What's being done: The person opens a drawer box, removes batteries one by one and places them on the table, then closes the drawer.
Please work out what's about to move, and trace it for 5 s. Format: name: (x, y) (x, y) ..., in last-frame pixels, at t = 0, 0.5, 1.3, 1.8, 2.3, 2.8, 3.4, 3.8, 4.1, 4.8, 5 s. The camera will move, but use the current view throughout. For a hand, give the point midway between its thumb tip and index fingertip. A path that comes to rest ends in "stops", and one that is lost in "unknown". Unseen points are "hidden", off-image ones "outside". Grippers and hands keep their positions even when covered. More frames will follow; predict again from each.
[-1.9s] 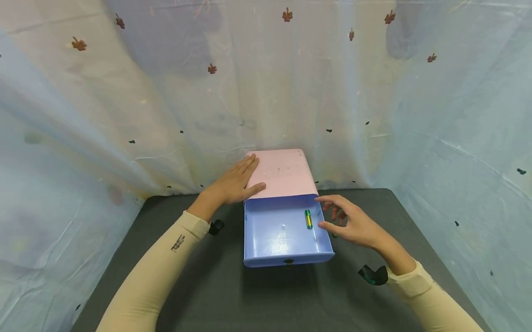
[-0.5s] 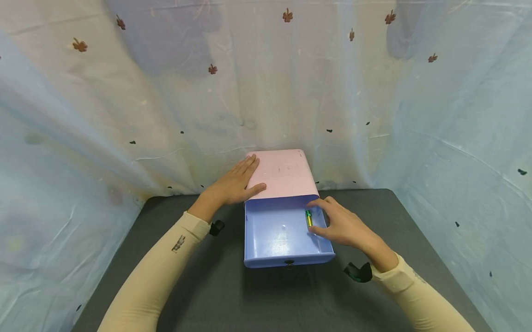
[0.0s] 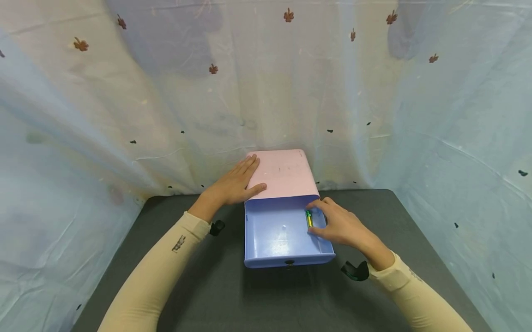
green and yellow battery: (309, 219) (310, 220) (311, 216) (316, 212) (325, 208) (335, 210) (339, 217) (340, 220) (340, 222) (341, 227) (340, 228)
right hand: (305, 221) (305, 222) (306, 218) (312, 213) (321, 211) (331, 213) (336, 221) (337, 223) (337, 225) (337, 229) (337, 230)

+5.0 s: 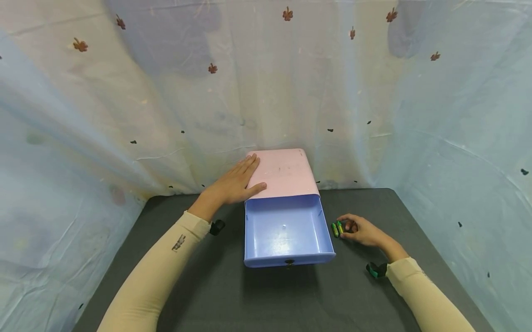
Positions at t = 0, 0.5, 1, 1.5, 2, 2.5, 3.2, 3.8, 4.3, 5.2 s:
right hand: (337, 229) (336, 231) (336, 230) (339, 228) (339, 225) (337, 221) (338, 222) (336, 227) (332, 241) (313, 272)

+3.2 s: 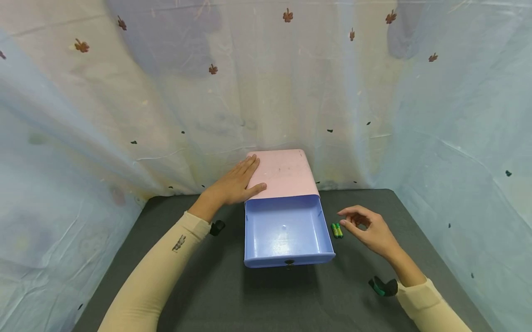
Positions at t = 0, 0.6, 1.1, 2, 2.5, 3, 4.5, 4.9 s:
right hand: (338, 222) (336, 227) (332, 240) (313, 271) (304, 283) (301, 281) (287, 277) (287, 277)

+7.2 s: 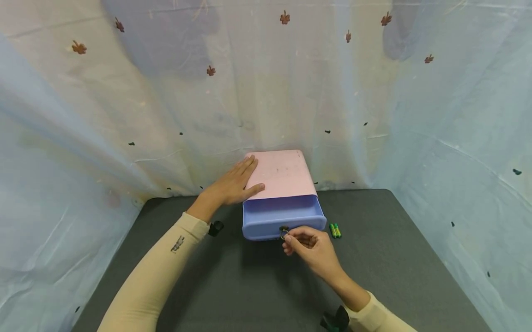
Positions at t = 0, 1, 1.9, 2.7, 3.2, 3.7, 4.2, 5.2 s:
blue plastic drawer: (283, 219) (282, 212) (281, 207) stops
right hand: (283, 241) (281, 227) (278, 217) (278, 214) (278, 214) (280, 218) (284, 226) (282, 229)

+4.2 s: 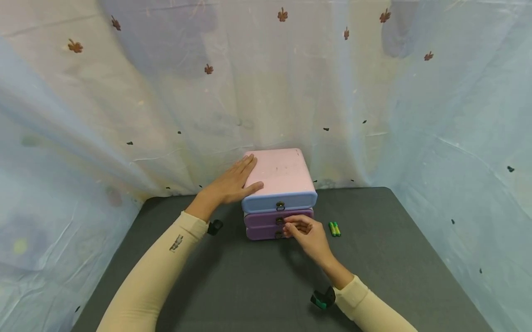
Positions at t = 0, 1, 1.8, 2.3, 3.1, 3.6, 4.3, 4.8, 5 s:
purple plastic drawer: (278, 219) (278, 219) (278, 218) (279, 218) (279, 221) (278, 225) (278, 229) (279, 232) (279, 234)
right hand: (283, 224) (281, 227) (278, 227) (277, 228) (278, 233) (278, 239) (280, 248) (281, 255) (281, 257)

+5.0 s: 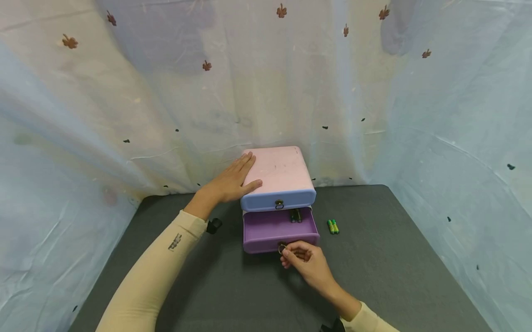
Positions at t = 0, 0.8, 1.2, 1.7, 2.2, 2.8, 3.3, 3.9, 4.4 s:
purple plastic drawer: (280, 231) (281, 234) (281, 237) (282, 238) (282, 241) stops
right hand: (280, 255) (281, 262) (281, 266) (283, 270) (284, 276) (284, 280) (285, 281) stops

